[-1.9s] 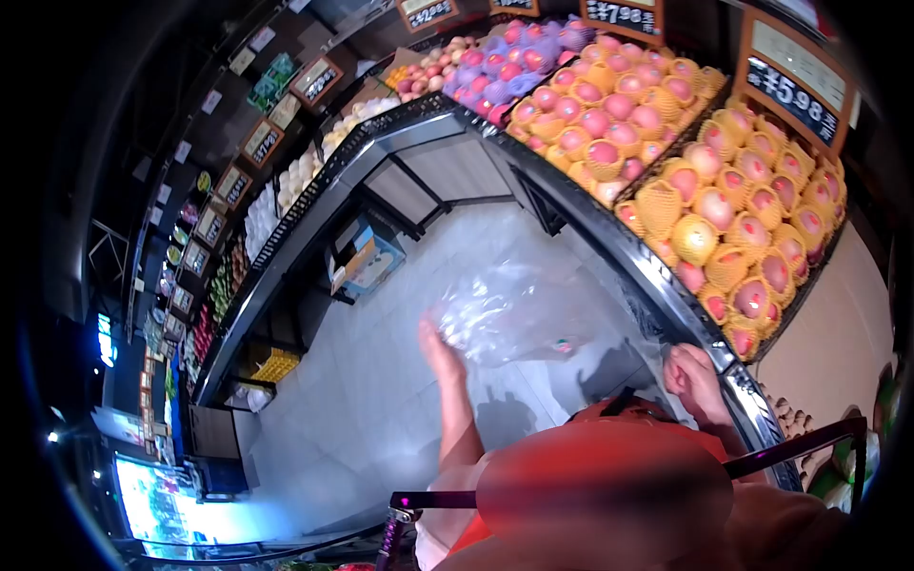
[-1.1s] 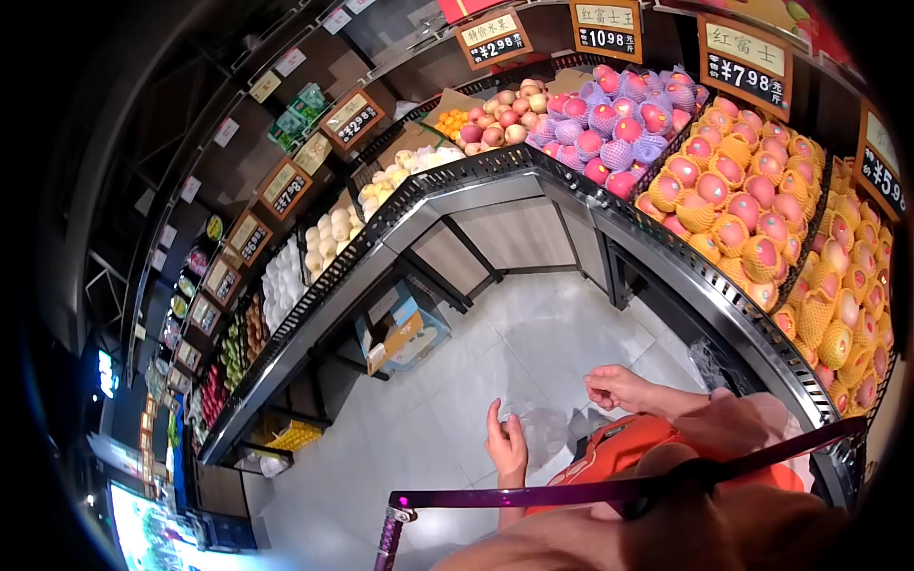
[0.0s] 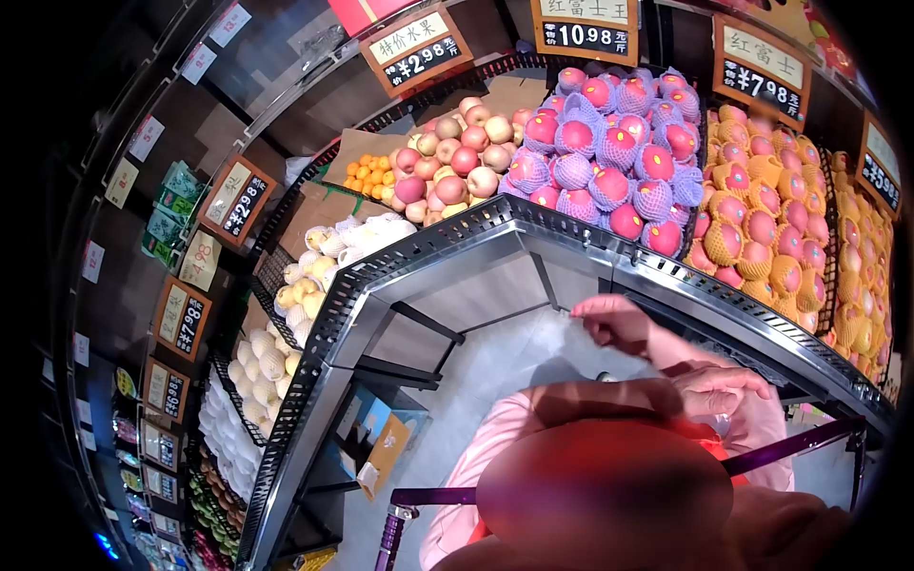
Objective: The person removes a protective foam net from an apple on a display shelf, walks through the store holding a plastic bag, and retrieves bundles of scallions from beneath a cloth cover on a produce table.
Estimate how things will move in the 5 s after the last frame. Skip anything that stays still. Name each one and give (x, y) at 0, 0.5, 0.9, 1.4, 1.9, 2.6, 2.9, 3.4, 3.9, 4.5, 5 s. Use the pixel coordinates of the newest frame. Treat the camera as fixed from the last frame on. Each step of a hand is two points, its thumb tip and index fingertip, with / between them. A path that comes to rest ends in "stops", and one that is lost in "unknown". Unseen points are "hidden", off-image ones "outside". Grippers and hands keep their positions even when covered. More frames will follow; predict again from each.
clear plastic bag: (718, 418) (717, 319) (651, 280) (615, 261) (636, 257) (634, 268) (621, 278) (623, 283) (626, 281) (627, 275) (653, 321)
red apple in purple foam net: (577, 206) (577, 206) (577, 178) (583, 184) (575, 177) (533, 90) (560, 93) (570, 99) stops
empty purple foam net: (577, 110) (577, 110) (577, 110) (577, 110) (577, 110) (577, 110) (577, 110) (577, 110) (577, 110) (575, 97) (663, 217)
left hand: (733, 413)/(763, 394) (576, 202)/(572, 179) (563, 177)/(555, 140) (582, 186)/(562, 132) (571, 177)/(564, 126) (535, 87)/(519, 68) (565, 99)/(546, 68) (570, 109)/(563, 73) (568, 107)/(560, 67) (564, 87)/(571, 82) (675, 186)/(683, 174)
right hand: (584, 312)/(575, 315) (611, 251)/(605, 262) (588, 204)/(581, 210) (585, 188)/(581, 191) (597, 178)/(591, 179) (602, 186)/(597, 186) (611, 194)/(605, 196) (613, 200)/(608, 199) (608, 194)/(603, 194) (600, 185)/(593, 186) (662, 216)/(661, 217)

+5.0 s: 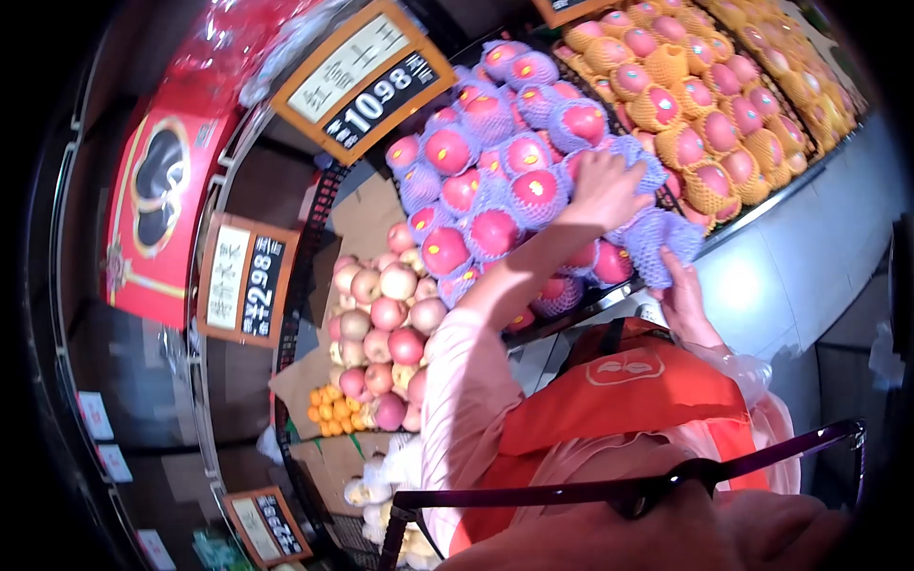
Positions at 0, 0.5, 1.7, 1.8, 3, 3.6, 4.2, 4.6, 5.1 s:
clear plastic bag: (745, 374) (755, 356) (722, 388) (715, 386) (726, 384) (724, 374) (700, 370) (696, 403) (703, 422)
red apple in purple foam net: (493, 231) (493, 231) (493, 231) (493, 231) (536, 132) stops
empty purple foam net: (660, 243) (671, 238) (634, 272) (623, 275) (634, 266) (624, 261) (609, 263) (624, 300) (631, 309)
empty purple foam net: (637, 163) (656, 226) (659, 258) (652, 259) (663, 252) (654, 245) (633, 257) (648, 291) (658, 299)
empty purple foam net: hidden (481, 200) (481, 200) (481, 200) (481, 200) (481, 200) (564, 273) (592, 319) (610, 324)
left hand: (643, 195)/(638, 172) (659, 296)/(664, 280) (431, 207)/(459, 197) (436, 205)/(454, 187) (548, 168)/(504, 98) (495, 178)/(464, 130) (575, 329)/(577, 316) (569, 368)/(580, 360) (536, 330)/(526, 292)
right hand: (664, 248)/(658, 246) (674, 245)/(653, 240) (625, 271)/(624, 262) (616, 273)/(616, 261) (629, 265)/(628, 250) (621, 260)/(620, 243) (603, 272)/(584, 272) (605, 315)/(599, 307) (613, 321)/(614, 313)

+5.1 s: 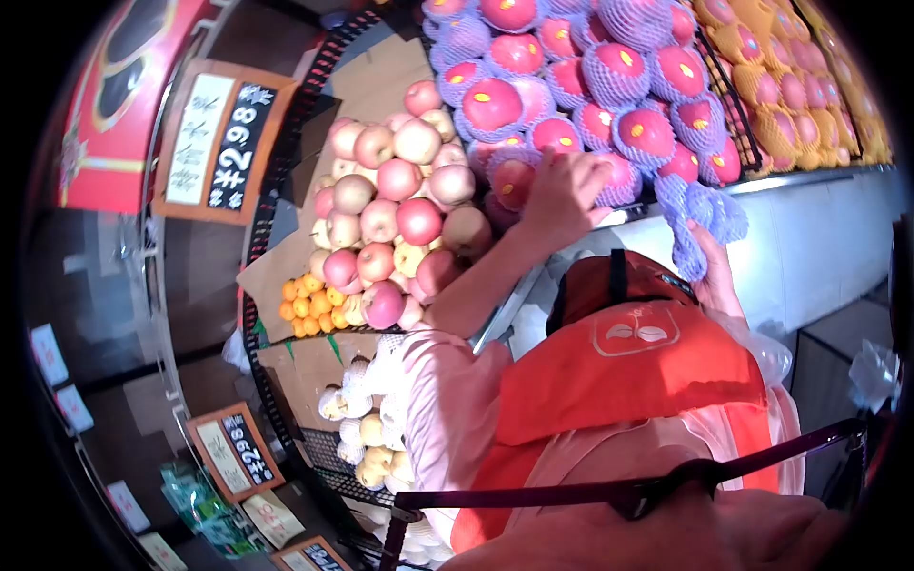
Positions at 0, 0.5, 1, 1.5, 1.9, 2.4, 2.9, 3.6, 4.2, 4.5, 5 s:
clear plastic bag: (768, 357) (788, 365) (786, 367) (765, 373) (757, 381) (751, 380) (746, 399) (758, 411) (764, 380) (762, 381) (757, 371)
red apple in purple foam net: (636, 14) (636, 14) (636, 14) (636, 14) (636, 14) (636, 14) (636, 14) (641, 46) (566, 145) (563, 144) (645, 200)
red apple in purple foam net: (514, 180) (529, 176) (506, 173) (426, 162) (498, 174) (522, 176) stops
empty purple foam net: (706, 218) (732, 236) (737, 235) (715, 229) (705, 232) (699, 232) (727, 251) (755, 265) (717, 236) (716, 236) (714, 218)
empty purple foam net: (725, 218) (751, 241) (756, 240) (736, 235) (726, 237) (721, 236) (747, 258) (772, 275) (739, 238) (739, 239) (732, 220)
empty purple foam net: (683, 228) (723, 253) (730, 256) (694, 246) (678, 246) (671, 243) (718, 261) (747, 276) (705, 251) (705, 253) (702, 240)
left hand: (605, 215)/(608, 166) (555, 206)/(515, 136) (533, 197)/(481, 149) (455, 185)/(400, 144) (514, 195)/(495, 142) (536, 196)/(529, 143) (636, 96)/(636, 4) (651, 84)/outside (531, 127)/(573, 122) (548, 132)/(598, 136) (670, 245)/(636, 138)
right hand: (694, 224)/(687, 218) (720, 248)/(713, 233) (726, 248)/(717, 232) (698, 239)/(696, 221) (686, 240)/(688, 223) (682, 238)/(683, 222) (711, 258)/(714, 234) (741, 270)/(741, 245) (701, 244)/(701, 218) (701, 245)/(699, 221) (696, 215)/(690, 192)

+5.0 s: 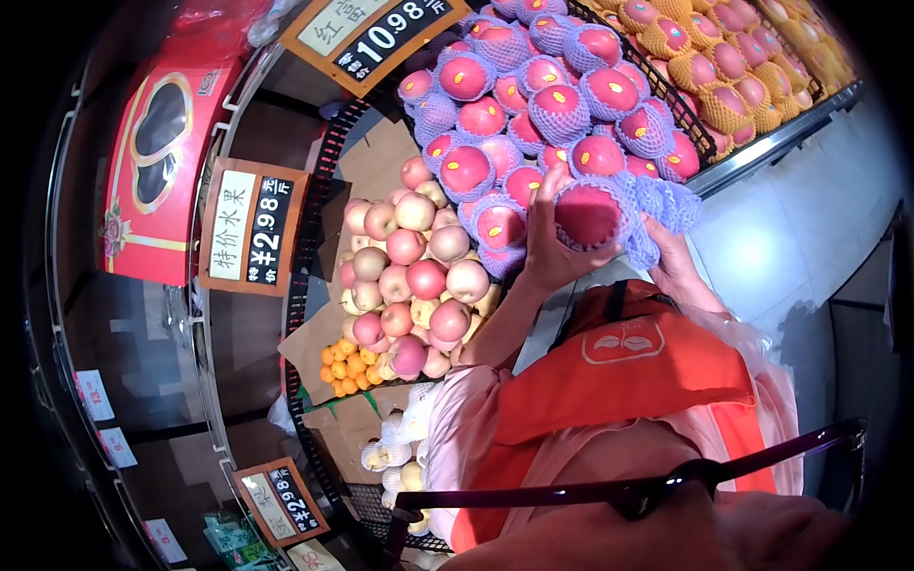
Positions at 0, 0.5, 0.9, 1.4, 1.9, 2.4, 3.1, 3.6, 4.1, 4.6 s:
clear plastic bag: (750, 343) (741, 344) (743, 347) (746, 348) (746, 349) (761, 367) (752, 359) (744, 350) (730, 335) (737, 339)
red apple in purple foam net: (590, 216) (642, 220) (661, 218) (661, 222) (622, 264) (625, 297) (627, 262) (625, 239) (591, 225) (533, 167)
empty purple foam net: (665, 211) (685, 220) (682, 222) (679, 225) (676, 228) (672, 258) (663, 235) (664, 221) (650, 207) (658, 201)
empty purple foam net: (683, 207) hidden hidden hidden (694, 224) (690, 252) hidden hidden (663, 211) (679, 207)
empty purple foam net: (641, 233) hidden hidden hidden (660, 265) (658, 285) hidden hidden (633, 239) (633, 215)
left hand: (616, 247)/(553, 167) (647, 281)/(615, 175) (650, 268)/(630, 180) (643, 265)/(622, 187) (617, 308)/(616, 224) (621, 335)/(621, 256) (596, 292)/(595, 237) (565, 241)/(578, 218) (585, 265)/(561, 188) (536, 192)/(506, 150)
right hand: (645, 214)/(639, 196) (677, 216)/(641, 206) (679, 214)/(645, 206) (682, 216)/(651, 210) (658, 242)/(653, 216) (654, 276)/(652, 247) (656, 248)/(636, 251) (656, 230)/(628, 231) (630, 218)/(619, 215) (636, 210)/(628, 203)

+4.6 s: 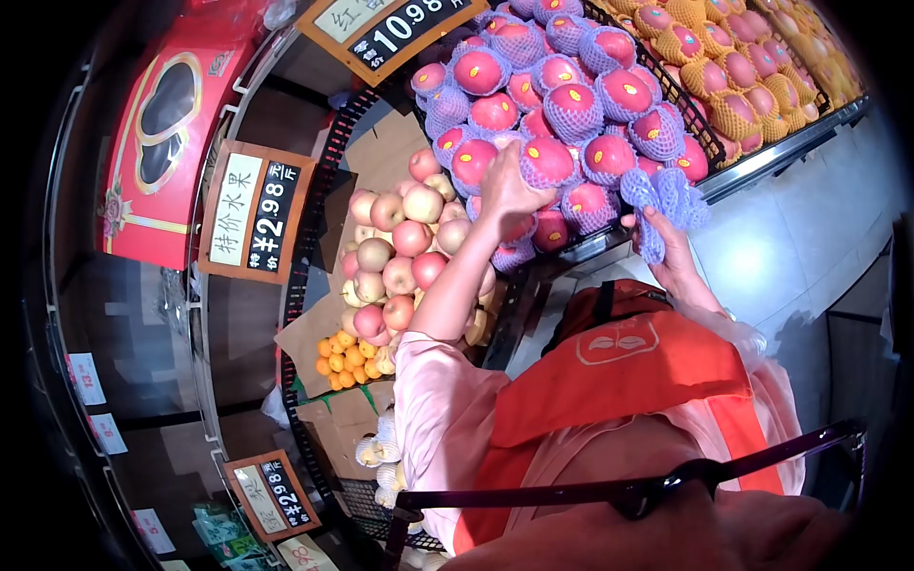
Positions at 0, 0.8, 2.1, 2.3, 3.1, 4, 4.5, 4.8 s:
clear plastic bag: (743, 340) (745, 340) (722, 359) (706, 370) (747, 315) hidden hidden hidden
red apple in purple foam net: (478, 71) (478, 71) (478, 71) (477, 71) (519, 124) (520, 133) stops
red apple in purple foam net: (428, 79) (428, 79) (428, 79) (428, 79) (428, 79) (434, 77) (468, 63) (507, 89)
empty purple foam net: (670, 201) (664, 210) (667, 215) (667, 222) (689, 178) (699, 202) (693, 194) (693, 191)
empty purple foam net: (690, 208) (683, 212) (686, 222) (685, 230) (706, 183) (717, 207) (708, 198) (709, 197)
empty purple foam net: (644, 214) (641, 226) (642, 225) (641, 230) (663, 189) (677, 206) (668, 198) (669, 197)
left hand: (549, 187)/(520, 145) (565, 194)/(535, 144) (478, 181)/(459, 113) (482, 102)/(446, 47) (522, 143)/(508, 83) (451, 74)/(422, 75) (478, 78)/(466, 43) (521, 98)/(493, 74)
right hand: (648, 210)/(640, 202) (644, 220)/(638, 219) (646, 222)/(644, 217) (646, 225)/(644, 224) (669, 184)/(664, 183) (684, 201)/(679, 202) (674, 194)/(670, 195) (673, 192)/(669, 192)

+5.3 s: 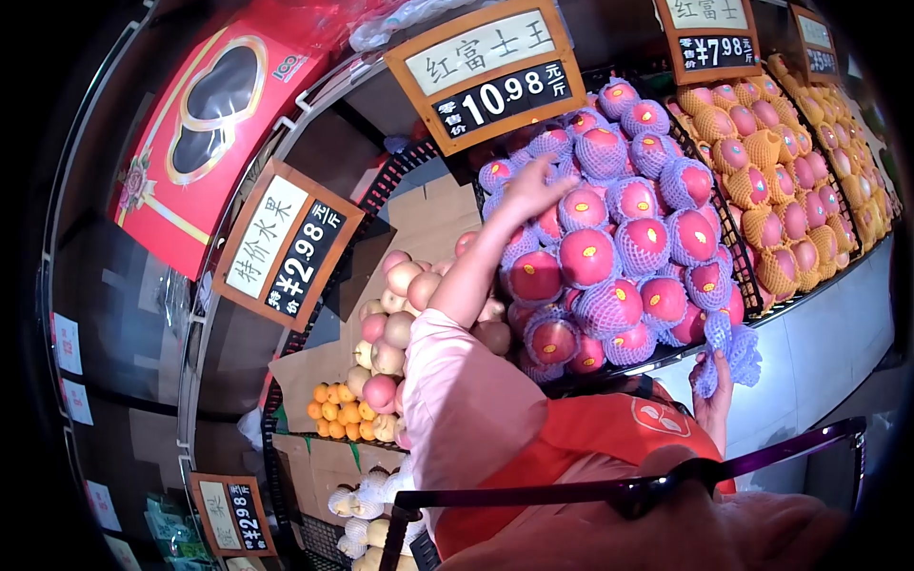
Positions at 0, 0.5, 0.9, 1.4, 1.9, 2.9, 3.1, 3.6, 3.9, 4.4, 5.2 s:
clear plastic bag: hidden hidden hidden hidden (728, 465) (762, 423) (781, 415) (789, 393) (778, 393) (726, 388) (731, 424)
red apple in purple foam net: (513, 197) (514, 196) (533, 221) (536, 232) (537, 215) (537, 180) stops
red apple in purple foam net: (608, 307) (608, 307) (608, 307) (608, 307) (608, 307) (660, 283) (664, 277) (648, 264) (633, 273) (606, 287) (569, 271)
empty purple foam net: (733, 354) (718, 344) (714, 345) (720, 346) (723, 333) (720, 289) (737, 286) (735, 268) (720, 265) (661, 272) (663, 288)
empty purple foam net: (745, 361) (732, 350) (727, 351) (734, 353) (736, 342) (733, 297) (748, 294) (749, 274) (734, 274) (677, 275) (681, 292)
empty purple foam net: (711, 353) (697, 347) (692, 349) (699, 348) (695, 337) (698, 302) (714, 304) (710, 288) (693, 291) (646, 301) (636, 303)
left hand: (576, 187)/(549, 158) (525, 219)/(508, 174) (541, 246)/(520, 203) (541, 244)/(520, 204) (549, 242)/(529, 193) (672, 309)/(668, 263) (679, 294)/(665, 260) (632, 266)/(600, 255) (613, 245)/(620, 267) (555, 266)/(553, 272) (561, 317)/(549, 250)
right hand: (719, 351)/(713, 347) (704, 345)/(697, 343) (698, 346)/(693, 344) (704, 346)/(699, 343) (699, 338)/(693, 328) (705, 295)/(685, 288) (721, 293)/(698, 284) (713, 274)/(694, 273) (696, 272)/(677, 273) (643, 286)/(626, 286) (640, 299)/(624, 294)

